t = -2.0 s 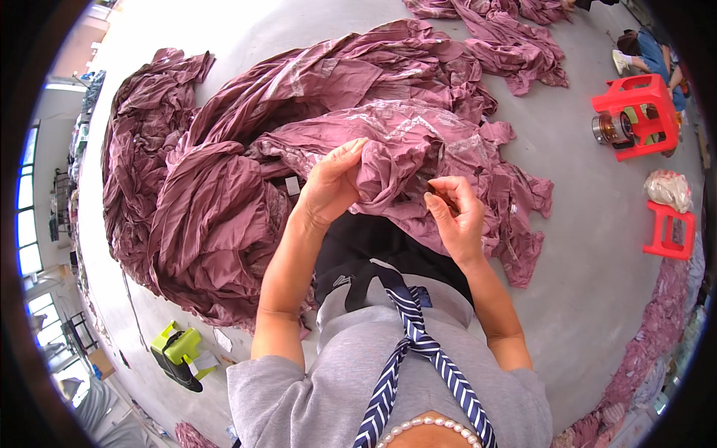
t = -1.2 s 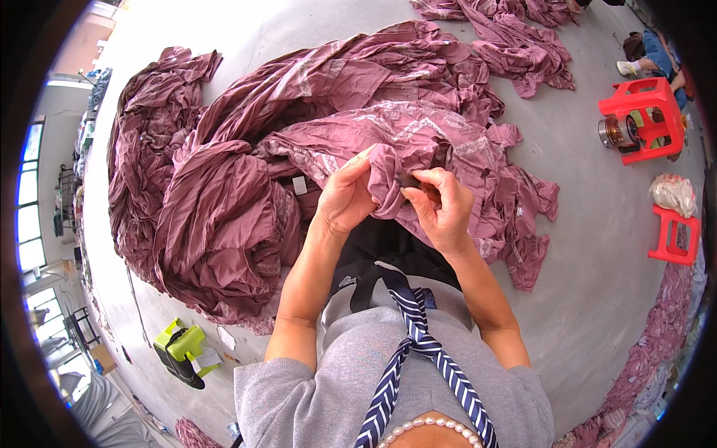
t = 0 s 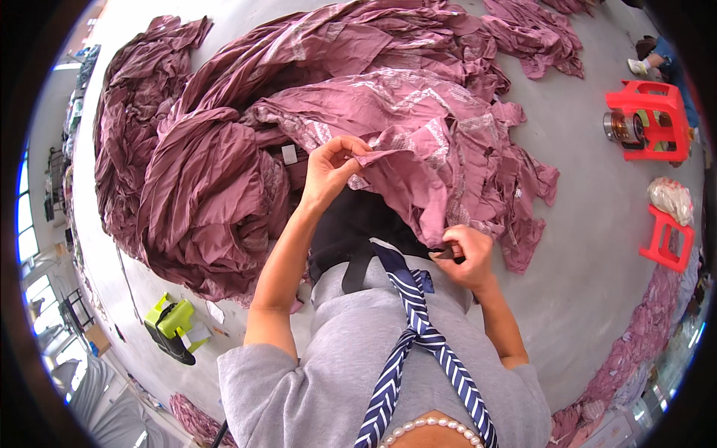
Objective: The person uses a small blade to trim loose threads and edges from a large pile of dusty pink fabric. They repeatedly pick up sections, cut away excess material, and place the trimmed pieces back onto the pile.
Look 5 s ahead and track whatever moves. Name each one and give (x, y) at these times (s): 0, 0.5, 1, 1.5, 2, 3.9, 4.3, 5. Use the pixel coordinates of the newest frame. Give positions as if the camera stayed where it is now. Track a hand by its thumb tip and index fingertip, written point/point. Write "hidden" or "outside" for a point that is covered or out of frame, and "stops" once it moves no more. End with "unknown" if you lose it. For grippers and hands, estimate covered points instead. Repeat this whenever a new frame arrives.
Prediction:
small dark thread snips: (446, 252) (415, 175) (436, 190) (419, 186) (391, 177) (403, 169) (403, 172) (422, 145)
dusty pink garment with white lace: (398, 140) (383, 135) (378, 139) (373, 131) stops
left hand: (362, 161)/(362, 155) (376, 181)/(369, 144) (351, 160)/(344, 151) (369, 160)/(353, 160) (371, 164)/(360, 163) (365, 165)/(362, 156) (364, 168)/(361, 159) (362, 153)/(361, 149)
right hand: (432, 252)/(447, 239) (397, 179)/(401, 167) (425, 182)/(425, 168) (398, 199)/(417, 171) (384, 185)/(401, 169) (392, 174)/(408, 166) (397, 175)/(408, 167) (419, 147)/(426, 139)

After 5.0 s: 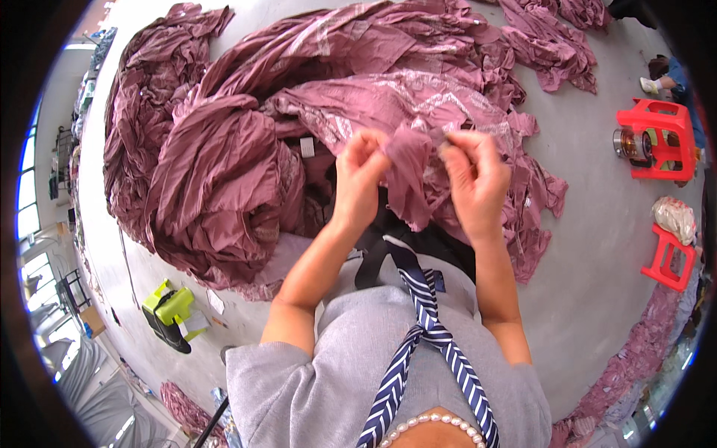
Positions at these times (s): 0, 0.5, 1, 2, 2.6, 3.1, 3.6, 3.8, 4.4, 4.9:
small dark thread snips: (448, 146) (432, 169) (476, 165) (501, 193) (478, 220) (458, 250) (452, 219) (458, 205) (478, 195) (461, 192)
dusty pink garment with white lace: (398, 129) (397, 131) (407, 159) (428, 155) (417, 160) (421, 161) (414, 157) (416, 157) (411, 155) (409, 153)
left hand: (388, 149)/(387, 146) (359, 114)/(358, 105) (285, 163)/(283, 143) (385, 244)/(408, 234) (414, 216)/(406, 202) (418, 203)/(416, 204) (414, 178)/(414, 176) (431, 221)/(435, 192) (426, 201)/(426, 198) (432, 210)/(431, 206)
right hand: (445, 147)/(452, 140) (410, 171)/(417, 162) (478, 155)/(477, 151) (489, 187)/(498, 182) (465, 218)/(468, 216) (452, 252)/(454, 240) (447, 224)/(449, 211) (449, 209)/(454, 199) (452, 191)/(459, 183) (438, 191)/(443, 191)

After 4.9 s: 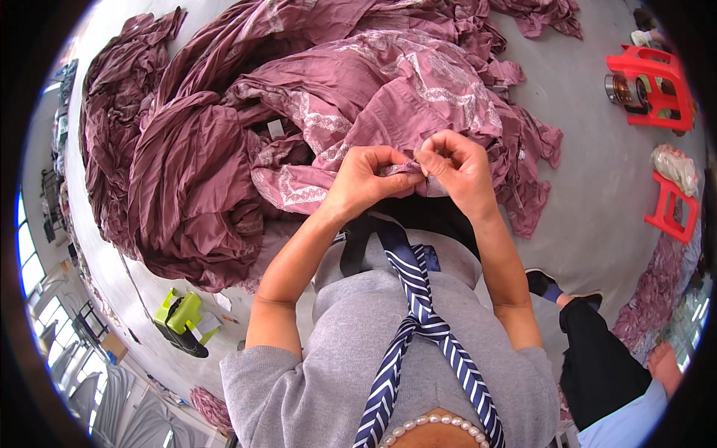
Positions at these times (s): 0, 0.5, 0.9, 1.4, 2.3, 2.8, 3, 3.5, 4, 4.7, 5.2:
small dark thread snips: (444, 155) (429, 168) (483, 146) (465, 175) (468, 143) (460, 127) (463, 128) (480, 123) (472, 134) (427, 144) (399, 139)
dusty pink garment with white lace: (379, 119) (377, 119) (377, 117) (392, 109) (380, 97) (383, 96) (384, 97) (377, 98) (376, 101) (360, 101) (356, 101)
left hand: (414, 178)/(413, 173) (405, 172)/(404, 165) (399, 166)/(398, 161) (341, 178)/(328, 126) (389, 111)/(403, 104) (391, 119)/(405, 110) (391, 119)/(403, 109) (393, 120)/(414, 115) (378, 108)/(403, 104) (355, 70)/(384, 67) (362, 72)/(392, 70)
right hand: (417, 156)/(423, 156) (419, 174)/(436, 161) (456, 156)/(472, 126) (474, 168)/(471, 152) (464, 143)/(474, 136) (454, 129)/(469, 123) (459, 128)/(473, 125) (460, 108)/(462, 112) (449, 135)/(464, 108) (409, 150)/(428, 125) (395, 143)/(409, 124)

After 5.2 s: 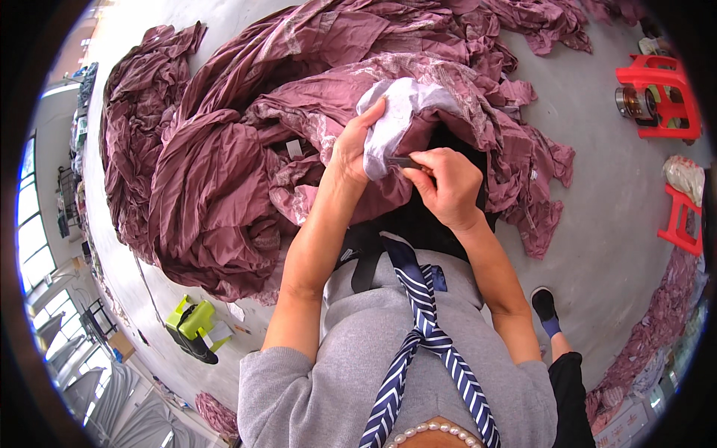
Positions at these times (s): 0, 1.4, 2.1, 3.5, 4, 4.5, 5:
small dark thread snips: (409, 164) (524, 146) (504, 177) (471, 190) (465, 196) (479, 186) (462, 196)
dusty pink garment with white lace: (370, 125) (413, 152) (416, 150) (414, 150) (413, 145) (408, 142) (406, 142)
left hand: (376, 98)/(404, 96) (433, 249)/(428, 231) (445, 208)/(450, 190) (435, 218)/(448, 197) (439, 225)/(457, 192) (433, 181)/(436, 181) (427, 173)/(431, 175)
right hand: (406, 168)/(418, 150) (510, 142)/(509, 151) (496, 180)/(510, 166) (470, 198)/(485, 183) (468, 186)/(469, 178) (472, 197)/(489, 176) (465, 204)/(475, 188)

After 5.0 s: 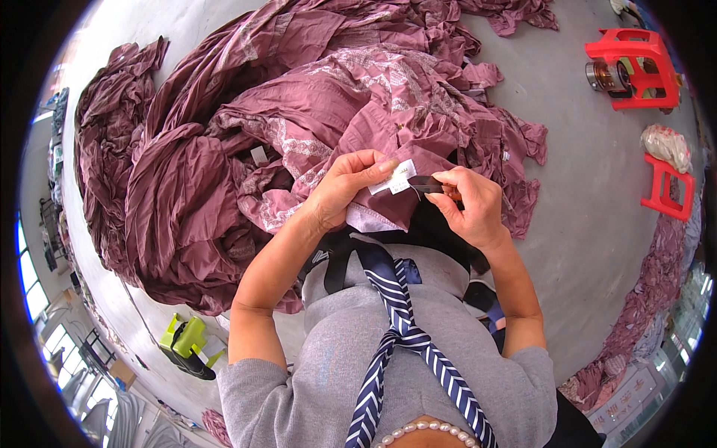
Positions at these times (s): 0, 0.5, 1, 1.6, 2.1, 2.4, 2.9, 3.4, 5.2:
small dark thread snips: (426, 185) (425, 184) (425, 187) (404, 197) (390, 194) (399, 187) (456, 153) (425, 175) (433, 143)
dusty pink garment with white lace: (363, 137) (362, 135) (361, 135) (347, 136) (344, 133) (346, 132) (351, 134) (352, 134) (383, 199)
left hand: (388, 165)/(392, 167) (391, 164)/(394, 169) (396, 168)/(399, 173) (379, 161)/(388, 167) (382, 162)/(389, 168) (383, 162)/(389, 169) (377, 163)/(390, 167) (374, 151)/(397, 173) (412, 126)/(406, 128)
right hand: (430, 193)/(439, 176) (427, 191)/(438, 177) (428, 188)/(438, 176) (405, 209)/(417, 190) (394, 206)/(406, 188) (399, 197)/(412, 179) (445, 140)/(451, 136) (409, 176)/(410, 162) (428, 145)/(430, 137)

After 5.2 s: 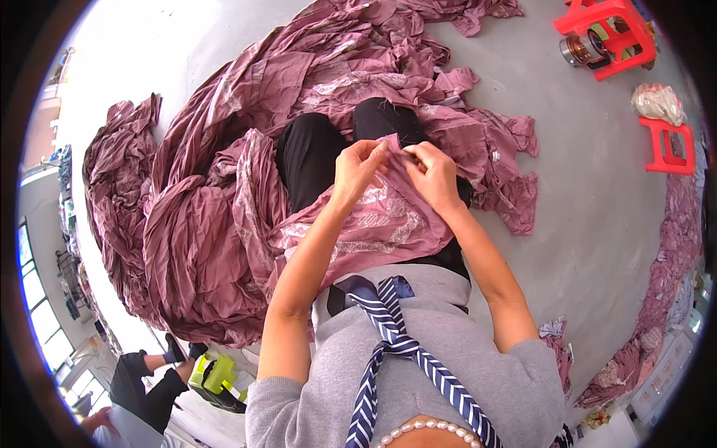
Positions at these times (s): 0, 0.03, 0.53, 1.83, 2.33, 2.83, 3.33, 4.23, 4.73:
small dark thread snips: (413, 160) (405, 165) (387, 188) (414, 167) (405, 163) (398, 165) (397, 169) (407, 154) (403, 195)
dusty pink garment with white lace: (375, 222) (374, 223) (364, 224) (361, 225) (361, 225) (357, 225) (354, 224) (358, 225) (351, 230)
left hand: (389, 149)/(386, 150) (388, 149)/(386, 151) (360, 148)/(365, 143) (345, 158)/(359, 168) (356, 164)/(370, 174) (346, 155)/(359, 171) (345, 159)/(362, 165) (353, 169)/(360, 174) (350, 176)/(331, 172)
right hand: (409, 162)/(409, 154) (406, 167)/(403, 158) (394, 191)/(387, 174) (401, 170)/(410, 152) (400, 173)/(403, 152) (394, 175)/(401, 150) (394, 179)/(405, 156) (392, 170)/(387, 144) (391, 181)/(394, 170)

